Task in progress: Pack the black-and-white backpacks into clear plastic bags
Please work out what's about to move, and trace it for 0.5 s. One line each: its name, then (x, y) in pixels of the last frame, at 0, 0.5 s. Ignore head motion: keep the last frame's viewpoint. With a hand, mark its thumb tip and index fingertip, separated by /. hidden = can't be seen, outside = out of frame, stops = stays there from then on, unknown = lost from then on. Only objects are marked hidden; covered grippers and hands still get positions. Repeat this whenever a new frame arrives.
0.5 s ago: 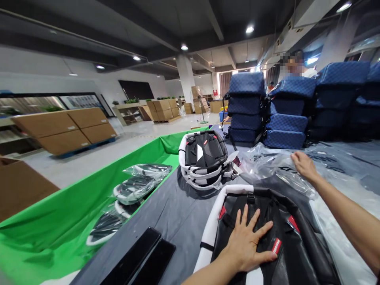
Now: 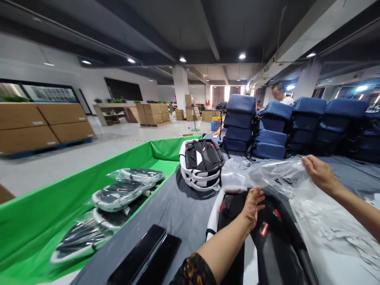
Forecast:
clear plastic bag: (266, 176) (262, 200)
left hand: (259, 189)/(261, 192) (240, 218)/(244, 218)
right hand: (299, 159)/(306, 168) (286, 200)/(284, 197)

